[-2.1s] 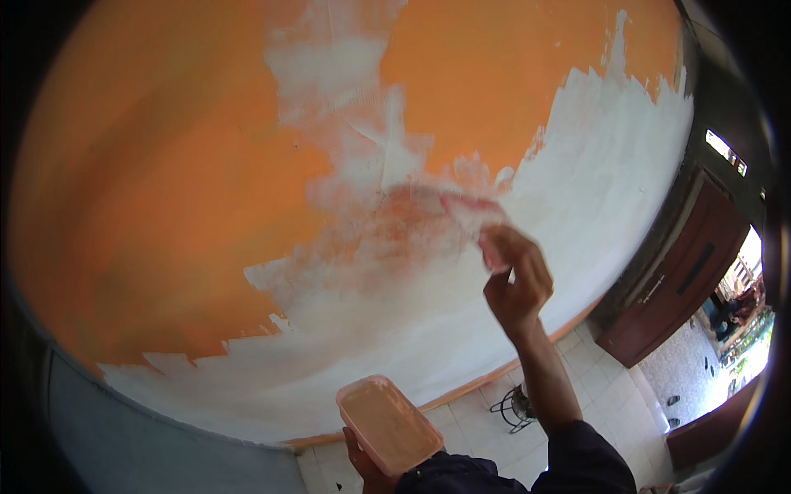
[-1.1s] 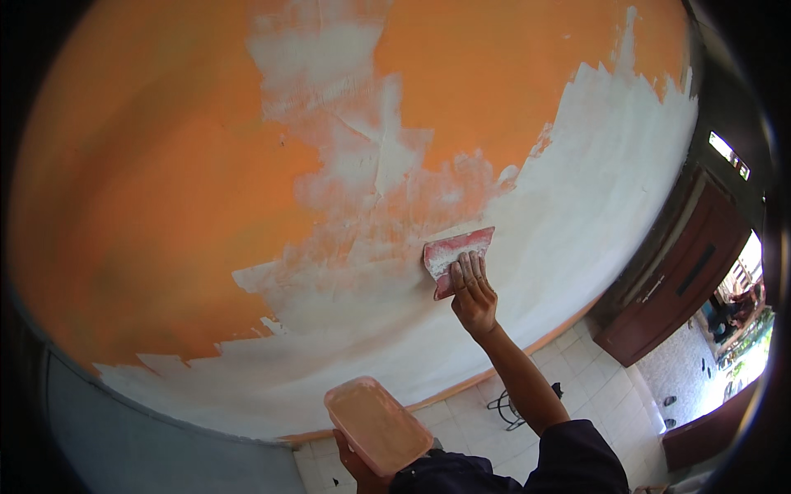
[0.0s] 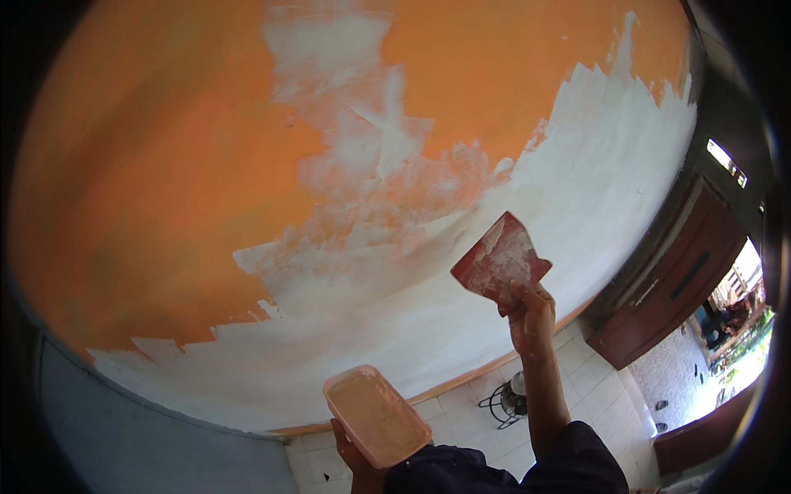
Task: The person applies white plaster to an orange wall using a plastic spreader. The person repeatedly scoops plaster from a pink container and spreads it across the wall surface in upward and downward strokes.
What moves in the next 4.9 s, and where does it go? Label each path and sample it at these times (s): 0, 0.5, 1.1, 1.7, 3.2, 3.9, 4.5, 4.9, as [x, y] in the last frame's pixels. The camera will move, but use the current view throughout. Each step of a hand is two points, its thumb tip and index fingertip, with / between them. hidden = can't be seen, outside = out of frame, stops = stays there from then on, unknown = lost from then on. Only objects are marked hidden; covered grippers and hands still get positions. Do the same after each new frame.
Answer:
red plastic spreader: [502, 262] [454, 124] [510, 234] [466, 260] [476, 275] [463, 265] [516, 236] [465, 298]
right hand: [517, 283]/[513, 275] [500, 178]/[483, 151] [522, 268]/[511, 254] [474, 286]/[469, 275] [493, 295]/[487, 289] [468, 286]/[459, 277] [516, 260]/[517, 249] [471, 315]/[467, 310]

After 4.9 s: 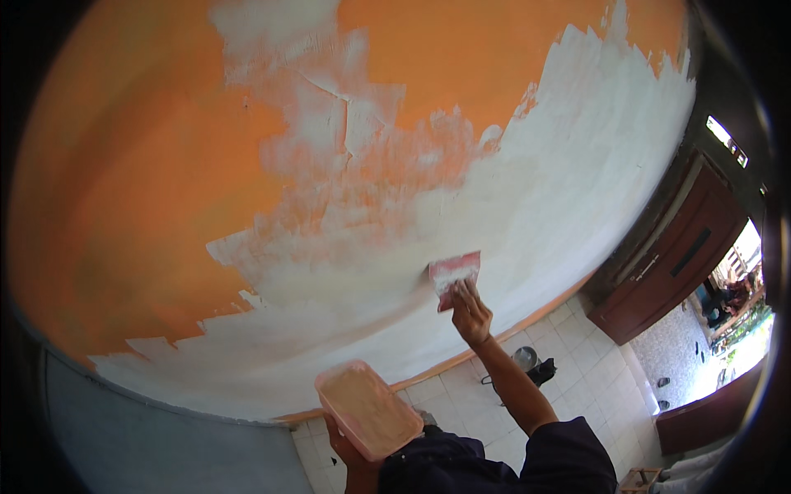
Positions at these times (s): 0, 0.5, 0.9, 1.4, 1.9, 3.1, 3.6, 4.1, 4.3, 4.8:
pink plastic plaster container: [368, 410] [371, 406] [371, 409] [367, 406] [373, 407] [367, 398] [378, 394] [380, 402] stops
red plastic spreader: [455, 277] [467, 201] [439, 308] [515, 244] [458, 299] [513, 147] [497, 180] [540, 182] [493, 252] [419, 371]
left hand: [325, 415]/[349, 392] [325, 413]/[352, 391] [326, 414]/[351, 391] [325, 412]/[351, 388] [327, 414]/[356, 391] [325, 406]/[349, 385] [336, 399]/[361, 378] [336, 406]/[362, 385] [331, 405]/[358, 381] [325, 405]/[355, 376]
right hand: [461, 295]/[457, 290] [476, 238]/[470, 224] [453, 322]/[448, 314] [526, 265]/[522, 253] [474, 313]/[468, 312] [516, 175]/[516, 156] [519, 213]/[505, 191] [564, 207]/[553, 194] [527, 261]/[506, 242] [442, 368]/[437, 348]

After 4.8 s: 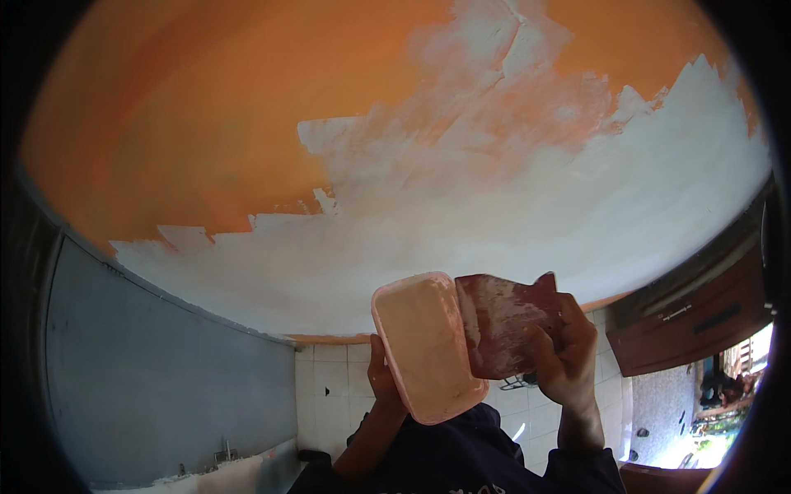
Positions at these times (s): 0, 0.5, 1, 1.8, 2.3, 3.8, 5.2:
pink plastic plaster container: [429, 347] [430, 350] [427, 348] [421, 344] [436, 358] [416, 352] [361, 400]
red plastic spreader: [506, 324] [493, 334] [513, 340] [507, 335] [497, 319] [489, 293] [403, 231]
left hand: [370, 336]/[413, 313] [374, 341]/[414, 321] [370, 342]/[411, 321] [364, 342]/[403, 322] [382, 349]/[420, 333] [360, 348]/[398, 328] [309, 408]/[341, 375]
right hand: [532, 327]/[530, 303] [507, 342]/[526, 299] [535, 345]/[549, 308] [520, 350]/[545, 334] [508, 339]/[536, 324] [504, 317]/[491, 293] [407, 234]/[392, 221]

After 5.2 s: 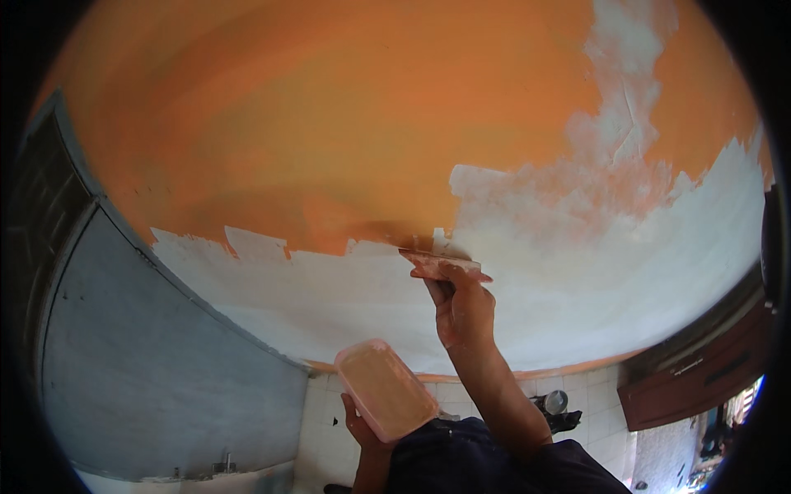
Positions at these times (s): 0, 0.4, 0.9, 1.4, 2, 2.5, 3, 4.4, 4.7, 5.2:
pink plastic plaster container: [387, 390] [382, 391] [376, 392] [371, 390] [373, 388] [368, 400] [377, 386] [342, 393] stops
red plastic spreader: [444, 264] [444, 233] [428, 265] [411, 251] [442, 275] [357, 241] [508, 301] [413, 278] [498, 275] [440, 295]
right hand: [446, 266]/[437, 257] [456, 228]/[447, 227] [429, 267]/[422, 259] [428, 255]/[407, 254] [434, 276]/[432, 274] [344, 271]/[335, 273] [492, 316]/[499, 303] [415, 314]/[419, 304] [475, 293]/[482, 286] [441, 318]/[442, 309]

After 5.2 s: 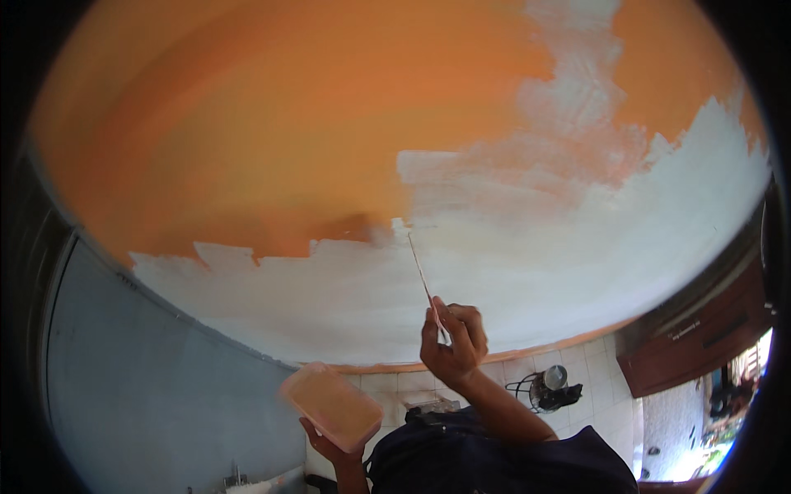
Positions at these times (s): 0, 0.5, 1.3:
red plastic spreader: [426, 287] [375, 245] [364, 237]
right hand: [431, 313]/[431, 303] [375, 273]/[372, 264] [395, 248]/[382, 237]

